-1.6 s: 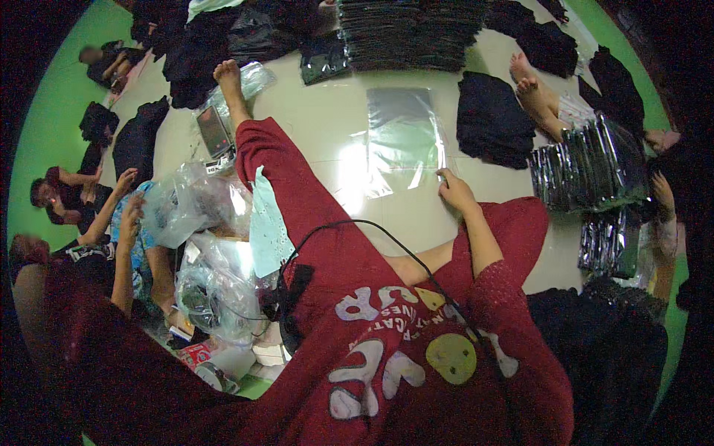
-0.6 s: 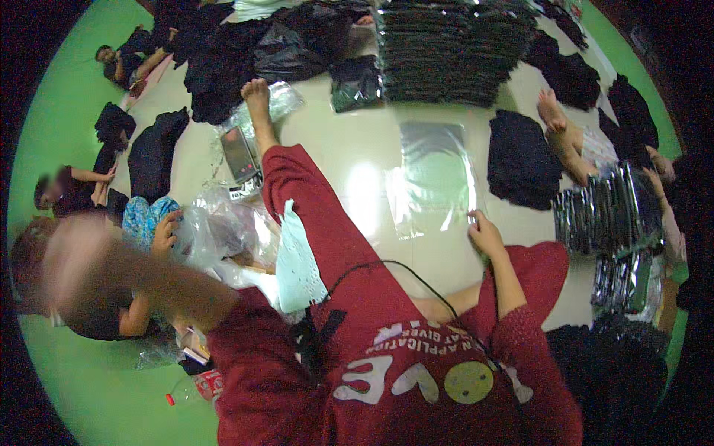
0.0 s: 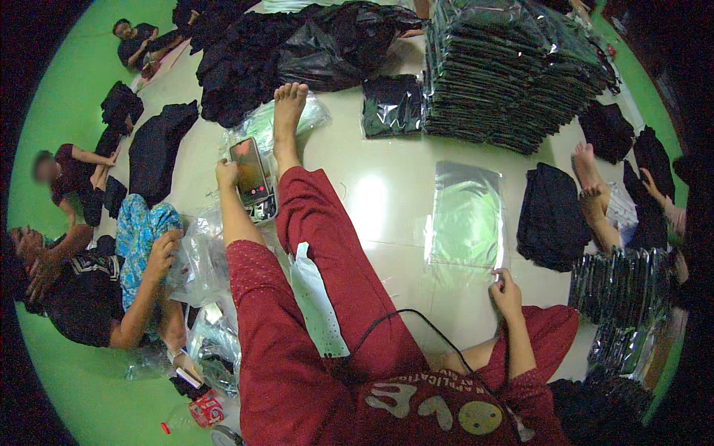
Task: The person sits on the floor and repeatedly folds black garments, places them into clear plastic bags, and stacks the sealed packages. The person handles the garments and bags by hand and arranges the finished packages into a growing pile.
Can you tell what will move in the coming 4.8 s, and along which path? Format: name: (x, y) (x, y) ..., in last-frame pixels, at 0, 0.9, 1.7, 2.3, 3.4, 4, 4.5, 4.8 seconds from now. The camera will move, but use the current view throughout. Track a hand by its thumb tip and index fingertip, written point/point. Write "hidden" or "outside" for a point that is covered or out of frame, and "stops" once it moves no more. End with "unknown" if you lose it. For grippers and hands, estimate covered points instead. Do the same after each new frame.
clear plastic bag: (466, 220) (466, 220) (466, 220) (466, 220) (466, 213) (460, 253) (459, 280) (463, 281)
smartphone: (249, 166) (246, 159) (243, 151) (248, 159) stops
left hand: (235, 160)/(227, 159) (230, 163)/(226, 152) (259, 172)/(254, 160) (477, 281)/(477, 269) (461, 261)/(462, 256) (469, 305)/(478, 293) (432, 277)/(420, 270) (439, 277)/(426, 270)
right hand: (496, 285)/(497, 273) (497, 282)/(497, 272) (495, 279)/(497, 270) (494, 279)/(492, 267) (510, 280)/(510, 259) (525, 274)/(527, 254) (467, 293)/(465, 273) (464, 298)/(463, 276)

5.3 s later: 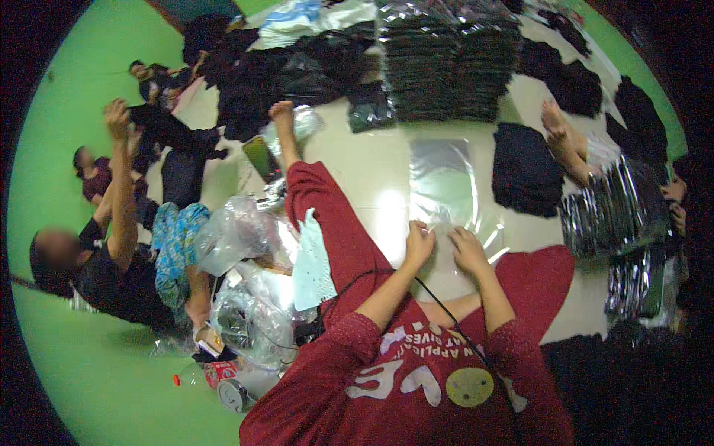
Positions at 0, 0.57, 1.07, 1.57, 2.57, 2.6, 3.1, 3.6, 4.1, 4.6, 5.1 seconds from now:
clear plastic bag: (455, 232) (449, 220) (446, 208) (436, 216) (438, 231) (438, 231) (439, 232) (449, 242) (454, 243) (450, 250) (454, 256)
left hand: (431, 234)/(423, 228) (420, 189)/(419, 172) (447, 251)/(448, 245) (435, 232)/(432, 227) (460, 247)/(457, 248) (463, 250)/(459, 250) (470, 248)/(467, 249) (473, 240)/(472, 243) (470, 243)/(473, 249) (279, 208)/(272, 205) (284, 208)/(276, 209)
right hand: (459, 252)/(451, 233) (472, 244)/(469, 228) (481, 241)/(480, 224) (519, 236)/(520, 215) (483, 248)/(479, 228) (485, 246)/(482, 226) (479, 249)/(475, 227) (476, 248)/(474, 226) (490, 236)/(483, 208) (489, 234)/(483, 212) (488, 238)/(481, 219)

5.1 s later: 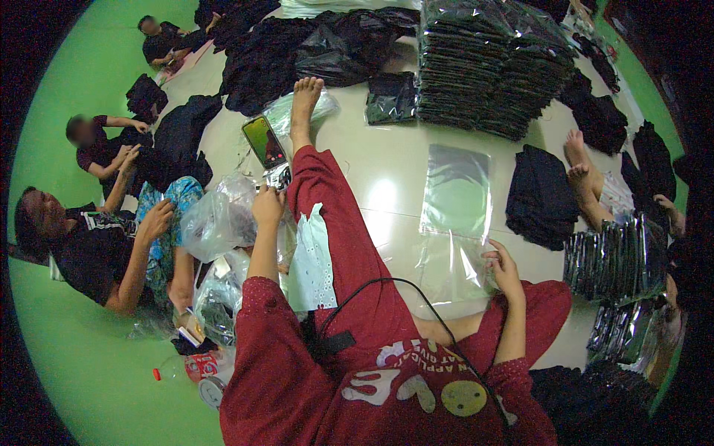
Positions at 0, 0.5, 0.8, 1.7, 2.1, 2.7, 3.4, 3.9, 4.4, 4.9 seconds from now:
clear plastic bag: (455, 271) (456, 272) (452, 271) (448, 270) (450, 269) (466, 263) (492, 250) (486, 255) (468, 267) (456, 259)
left hand: (283, 194)/(274, 194) (286, 186)/(275, 191) (282, 192)/(274, 185) (279, 190)/(274, 184) (281, 186)/(275, 183) (481, 269)/(464, 242) (491, 254)/(482, 237) (477, 256)/(480, 262) (488, 269)/(488, 276) (505, 174)/(501, 174)
right hand: (494, 260)/(490, 241) (488, 264)/(483, 244) (487, 264)/(481, 245) (483, 263)/(477, 245) (482, 264)/(476, 245) (500, 241)/(498, 224) (508, 247)/(503, 226) (502, 247)/(497, 226) (460, 266)/(455, 253) (432, 276)/(427, 263)

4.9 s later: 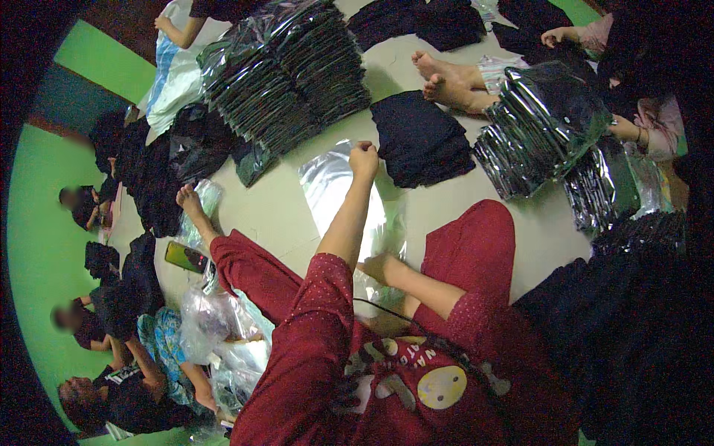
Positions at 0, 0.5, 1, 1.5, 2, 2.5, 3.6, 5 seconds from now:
clear plastic bag: (382, 245) (376, 251) (376, 253) (386, 246) (372, 252) (373, 261) (379, 259) (382, 257)
folded black garment: (421, 136) (420, 136) (421, 137) (417, 127) (334, 176) (317, 199) (312, 200) (314, 193)
left hand: (372, 144)/(371, 146) (388, 136)/(383, 146) (390, 125)/(386, 134) (402, 127)/(388, 116) (308, 186)/(307, 179) (314, 222)/(302, 225) (350, 220)/(341, 215) (334, 213)/(319, 202)

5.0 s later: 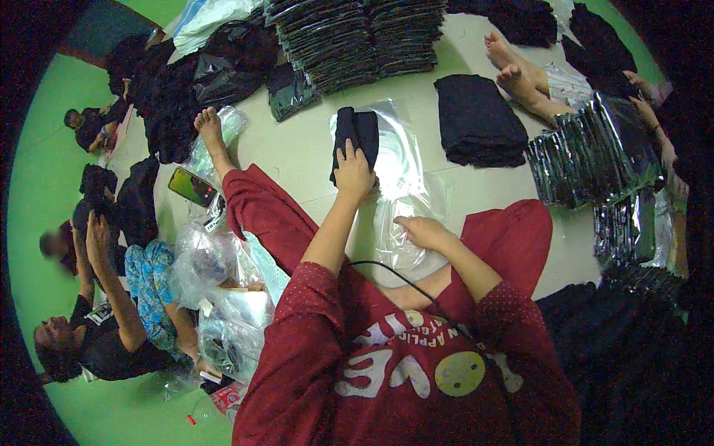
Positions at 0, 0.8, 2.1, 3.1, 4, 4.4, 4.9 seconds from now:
clear plastic bag: (411, 226) (390, 197) (375, 159) (383, 165) (380, 155) stops
folded black garment: (356, 143) (395, 273) (365, 202) (388, 208) (379, 183) (390, 196) (390, 198)
left hand: (371, 169)/(357, 154) (351, 292)/(378, 275) (357, 224)/(358, 207) (385, 228)/(383, 206) (374, 200)/(370, 183) (385, 215)/(379, 197) (389, 218)/(384, 199)
right hand: (408, 233)/(396, 221) (414, 217)/(396, 201) (397, 162)/(386, 133) (409, 208)/(408, 202) (422, 195)/(422, 191) (422, 195)/(421, 187) (418, 197)/(419, 194)

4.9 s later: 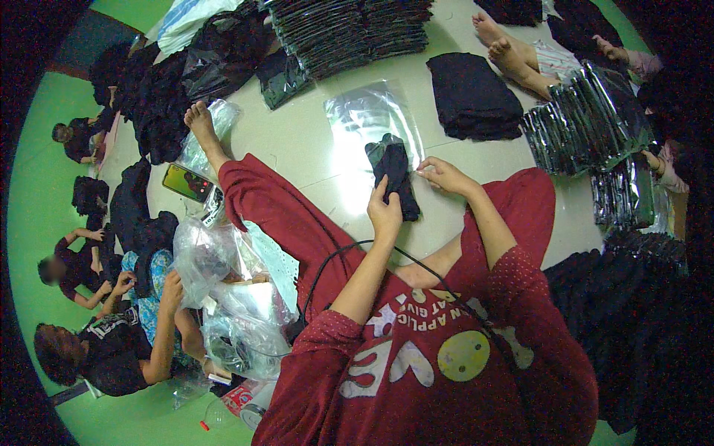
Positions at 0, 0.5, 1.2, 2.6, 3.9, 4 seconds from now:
folded black garment: (392, 176) (393, 175) (377, 149) (370, 158) (380, 160) (381, 160)
left hand: (392, 196)/(385, 178) (393, 196)/(386, 177) (383, 171)/(377, 154) (369, 185)/(361, 163) (357, 179)/(350, 181) (359, 177)/(351, 180)
right hand: (419, 174)/(419, 171) (418, 173)/(419, 172) (408, 189)/(410, 186) (400, 191)/(400, 186) (419, 194)/(417, 188) (420, 193)/(418, 187)

